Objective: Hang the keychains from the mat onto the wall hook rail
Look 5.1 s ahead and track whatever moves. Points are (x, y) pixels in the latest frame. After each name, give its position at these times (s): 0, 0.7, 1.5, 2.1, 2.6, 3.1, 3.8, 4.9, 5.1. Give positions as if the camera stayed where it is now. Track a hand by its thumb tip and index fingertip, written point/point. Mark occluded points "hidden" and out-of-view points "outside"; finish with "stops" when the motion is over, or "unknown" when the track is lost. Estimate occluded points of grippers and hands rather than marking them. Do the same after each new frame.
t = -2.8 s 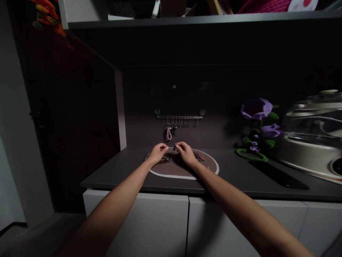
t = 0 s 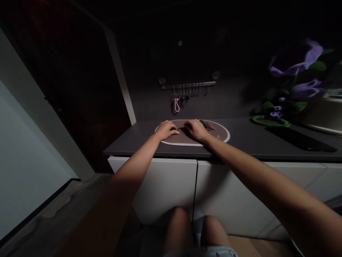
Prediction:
keychain with brown patterned strap: (177, 130) (179, 127) (178, 126) (182, 121) (190, 106) (190, 102) (189, 104) stops
left hand: (179, 132)/(178, 130) (177, 124)/(177, 125) (179, 118)/(178, 120) (182, 115)/(183, 115) (184, 112)/(185, 116) (185, 115)/(185, 119) (184, 116)/(185, 119) stops
right hand: (186, 126)/(183, 125) (183, 127)/(181, 126) (181, 120)/(181, 121) (187, 114)/(188, 116) (196, 98)/(197, 99) (195, 91)/(193, 92) (195, 95)/(193, 96) (195, 103)/(196, 100) (195, 104)/(197, 100)

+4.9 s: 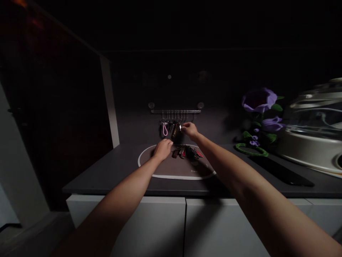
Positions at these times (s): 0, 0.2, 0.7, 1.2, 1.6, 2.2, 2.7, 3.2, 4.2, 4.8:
dark key bunch with leather strap: (176, 153) (176, 153) (176, 153) (176, 153) (175, 148) (168, 146) (172, 149) (173, 149) (181, 147) (180, 146)
left hand: (172, 142)/(173, 145) (172, 143)/(173, 145) (175, 147)/(176, 144) (176, 154)/(172, 155) (170, 143)/(169, 145) (159, 134)/(164, 134) (161, 133)/(169, 133) (163, 134)/(172, 133) (177, 143)/(178, 141) (179, 138)/(178, 139)
right hand: (182, 128)/(183, 125) (182, 128)/(184, 126) (189, 137)/(188, 134) (188, 146)/(184, 143) (185, 145)/(182, 142) (184, 145)/(181, 143) (178, 145)/(176, 144) (177, 146)/(175, 147) (186, 137)/(185, 141) (183, 140)/(182, 141)

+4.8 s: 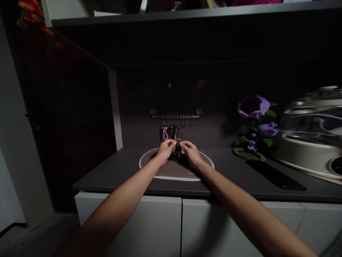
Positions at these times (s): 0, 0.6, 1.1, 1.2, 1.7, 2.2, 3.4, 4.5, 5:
dark key bunch with leather strap: (178, 149) (182, 133) (180, 129) (180, 129) (181, 131) (181, 132) stops
left hand: (177, 142)/(176, 142) (177, 135)/(178, 134) (175, 138)/(177, 140) (175, 138)/(177, 140) (174, 138)/(176, 140) (173, 138)/(175, 140) (175, 152)/(177, 151) (176, 155)/(176, 156) (173, 150)/(173, 151)
right hand: (180, 143)/(180, 145) (183, 127)/(184, 130) (181, 121)/(181, 124) (181, 121)/(181, 124) (182, 124)/(182, 126) (182, 128)/(182, 128) (190, 147)/(189, 145) stops

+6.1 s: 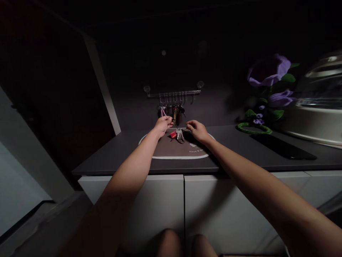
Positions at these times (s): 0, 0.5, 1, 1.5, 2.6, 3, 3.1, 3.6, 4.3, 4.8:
small ring of keys: (173, 125) (171, 122) (170, 116) (169, 114) (165, 111) (169, 117) (171, 119) (173, 131) hidden hidden
key bunch with braided loop and red tag: (178, 135) (178, 135) (177, 131) (176, 129) (177, 125) (185, 123) (188, 124) (197, 121) (188, 127) (188, 128)
left hand: (171, 119)/(172, 119) (173, 114)/(172, 115) (168, 112)/(169, 110) (166, 110)/(167, 109) (160, 108)/(159, 108) (165, 114)/(164, 112) (167, 116)/(166, 114) (178, 125)/(177, 124) (184, 119)/(185, 115) (182, 121)/(184, 120)
right hand: (188, 125)/(186, 124) (186, 125)/(184, 124) (186, 124)/(184, 123) (184, 125)/(182, 123) (182, 120)/(181, 121) (190, 112)/(189, 116) (193, 110)/(192, 115) (205, 104)/(199, 112) (190, 114)/(189, 115) (191, 112)/(190, 115)

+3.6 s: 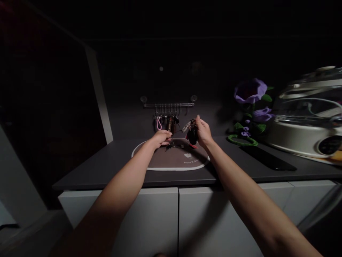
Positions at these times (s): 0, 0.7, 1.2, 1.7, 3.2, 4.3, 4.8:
small ring of keys: (167, 141) hidden hidden hidden (170, 137) (169, 141) (174, 129)
key bunch with braided loop and red tag: (191, 132) (183, 138) (182, 138) (179, 142) (180, 138) (186, 139) (186, 140)
left hand: (172, 135)/(172, 134) (179, 129)/(180, 126) (177, 131)/(179, 131) (181, 131)/(181, 131) (177, 130)/(177, 129) (172, 136)/(171, 137) (176, 124)/(174, 125)
right hand: (199, 116)/(193, 124) (184, 125)/(184, 126) (186, 124)/(184, 126) (181, 127)/(183, 127) (185, 126)/(185, 128) (189, 125)/(189, 128) (189, 127)/(189, 130)

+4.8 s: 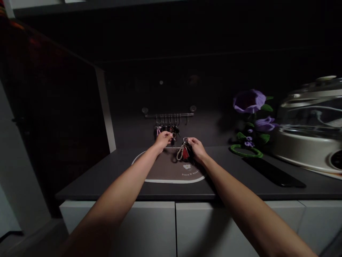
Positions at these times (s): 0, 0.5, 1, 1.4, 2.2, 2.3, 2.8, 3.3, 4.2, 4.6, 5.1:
small ring of keys: (173, 139) (178, 129) (178, 128) (178, 126) (178, 130) stops
key bunch with braided loop and red tag: (184, 151) (185, 152) (184, 152) (185, 150) (184, 150) (184, 149) (186, 147) (185, 131) (180, 132) stops
left hand: (174, 135)/(173, 136) (178, 122)/(177, 123) unknown
right hand: (187, 138)/(187, 140) (187, 139)/(188, 141) (186, 139)/(187, 141) (187, 138)/(188, 141) (188, 137)/(189, 139) (188, 136)/(188, 139) (187, 134)/(188, 137) (187, 119)/(186, 122) (184, 121)/(183, 123) (187, 125)/(186, 126) (191, 149)/(192, 150)

